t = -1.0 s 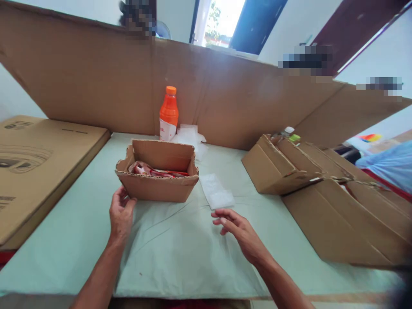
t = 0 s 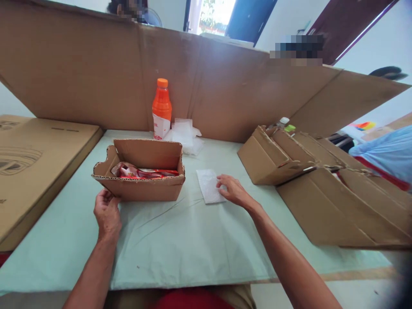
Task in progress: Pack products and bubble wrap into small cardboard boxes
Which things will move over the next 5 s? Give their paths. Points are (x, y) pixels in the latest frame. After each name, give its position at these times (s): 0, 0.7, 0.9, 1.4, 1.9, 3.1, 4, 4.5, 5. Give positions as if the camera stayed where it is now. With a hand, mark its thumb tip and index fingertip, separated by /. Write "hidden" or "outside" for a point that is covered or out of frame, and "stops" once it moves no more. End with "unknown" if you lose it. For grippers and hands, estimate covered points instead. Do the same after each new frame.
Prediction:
bubble wrap sheet: (210, 185) (212, 210) (212, 210) (217, 206) (216, 207) (206, 204) (213, 232) (208, 227) (208, 234)
left hand: (120, 194)/(112, 188) (174, 254)/(180, 238) (187, 258)/(196, 242) (207, 219)/(213, 208) (208, 216)/(209, 203) (194, 217)/(194, 205) (198, 228)/(202, 217) (196, 222)/(196, 211) (198, 234)/(196, 210)
right hand: (224, 189)/(218, 188) (216, 240)/(207, 229) (215, 240)/(206, 229) (217, 242)/(207, 232) (220, 244)/(210, 237) (222, 237)/(215, 229) (222, 233)/(217, 225) (212, 227)/(212, 218) (214, 234)/(212, 219)

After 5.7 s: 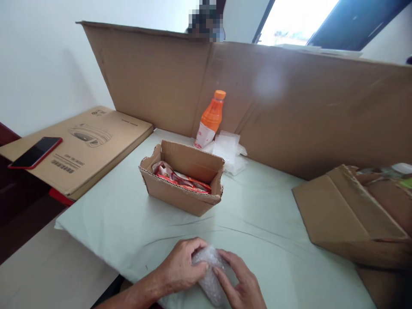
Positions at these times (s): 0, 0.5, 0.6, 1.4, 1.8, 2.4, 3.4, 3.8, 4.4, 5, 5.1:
small cardboard box with red and brown snack packets: (183, 180) (183, 180) (183, 180) (183, 180) (183, 180) (183, 180) (218, 208) (205, 201) (190, 189) (181, 185) (174, 182)
bubble wrap sheet: (211, 273) (199, 251) (206, 249) (180, 169) (182, 172) (184, 173) (199, 184) stops
left hand: (202, 265)/(210, 256) (199, 243)/(195, 226) (194, 241)/(196, 227) (171, 221)/(177, 217) (170, 222)/(176, 220) (172, 221)/(178, 219) (173, 243)/(174, 215) (170, 239)/(155, 194) unknown
right hand: (219, 268)/(217, 254) (210, 266)/(200, 247) (222, 265)/(209, 248) (187, 172)/(186, 172) (187, 177)/(189, 177) (192, 173)/(193, 176) (242, 224)/(241, 215) (226, 220)/(231, 207) (206, 203)/(212, 196) (199, 201)/(206, 193) (195, 198)/(202, 187)

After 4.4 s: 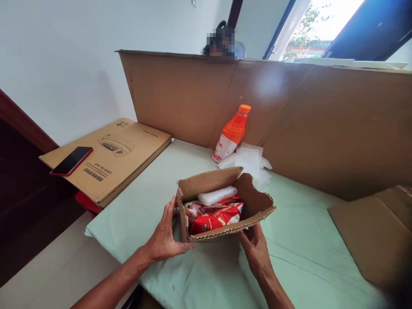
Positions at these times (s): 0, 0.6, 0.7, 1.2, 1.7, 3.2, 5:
small cardboard box with red and brown snack packets: (219, 207) (212, 203) (205, 199) (148, 160) hidden (153, 127) (153, 127)
small cardboard box with two red snack bags: (377, 233) (377, 233) (377, 233) (377, 233) (377, 233) (377, 233) (250, 227)
right hand: (234, 223)/(239, 214) (226, 220)/(231, 211) (221, 215)/(226, 203) (184, 199)/(190, 178) (185, 206)/(182, 190) (349, 231)/(346, 216) (305, 273)/(282, 271)

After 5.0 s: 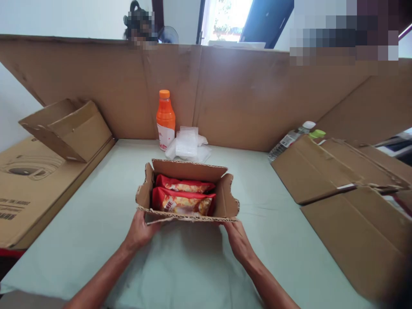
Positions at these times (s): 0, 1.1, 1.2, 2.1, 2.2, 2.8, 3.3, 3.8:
small cardboard box with two red snack bags: (187, 196) (178, 180) (178, 180) (175, 179) (176, 178) (175, 166) stops
bubble wrap sheet: (187, 142) (189, 141) (189, 140) (227, 186) (227, 186) (223, 188) (229, 193) (231, 233)
right hand: (222, 213)/(213, 219) (195, 155)/(192, 151) (193, 150)/(190, 149) (218, 209)/(215, 195) (207, 206)/(206, 192) (227, 187)/(227, 179) (238, 195)/(235, 196) (243, 272)/(238, 268)

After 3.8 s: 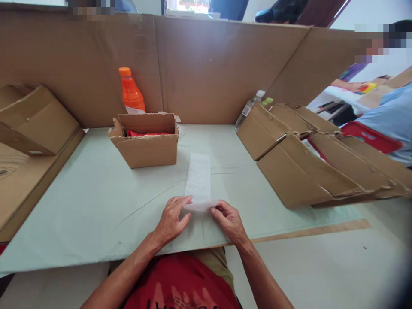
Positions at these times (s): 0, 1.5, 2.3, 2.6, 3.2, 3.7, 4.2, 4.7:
small cardboard box with two red snack bags: (146, 141) (146, 141) (146, 141) (146, 141) (146, 141) (152, 139) (143, 168) (140, 165)
bubble wrap sheet: (199, 183) (186, 197) (184, 211) (185, 209) (188, 219) (199, 198) (156, 152) (155, 175)
left hand: (187, 211)/(192, 198) (180, 221)/(183, 207) (171, 222)/(176, 206) (173, 208)/(175, 196) (172, 215)/(178, 194) (132, 144)/(141, 143) (119, 192)/(126, 187) (120, 190)/(126, 186)
right hand: (210, 207)/(208, 207) (195, 221)/(187, 215) (193, 221)/(187, 212) (191, 205)/(192, 197) (192, 215)/(191, 212) (203, 196)/(204, 194) (167, 149)/(168, 146) (166, 169)/(167, 173)

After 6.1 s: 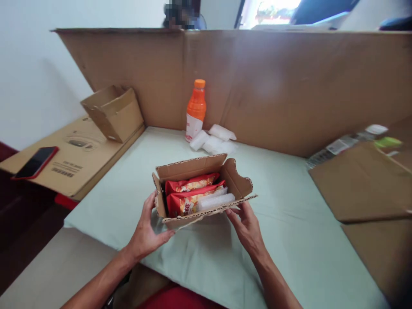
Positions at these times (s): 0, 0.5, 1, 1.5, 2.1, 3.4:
small cardboard box with two red snack bags: (200, 192) (171, 176) (65, 157) (82, 146) (93, 146) (93, 146)
left hand: (171, 229)/(156, 196) (153, 204)/(128, 181) (71, 175)/(23, 166) (86, 166)/(51, 157) (155, 203)/(154, 191) (202, 287)/(212, 263)
right hand: (227, 209)/(229, 199) (190, 186)/(195, 173) (163, 194)/(159, 185) (164, 193)/(159, 188) (156, 233)/(155, 219) unknown

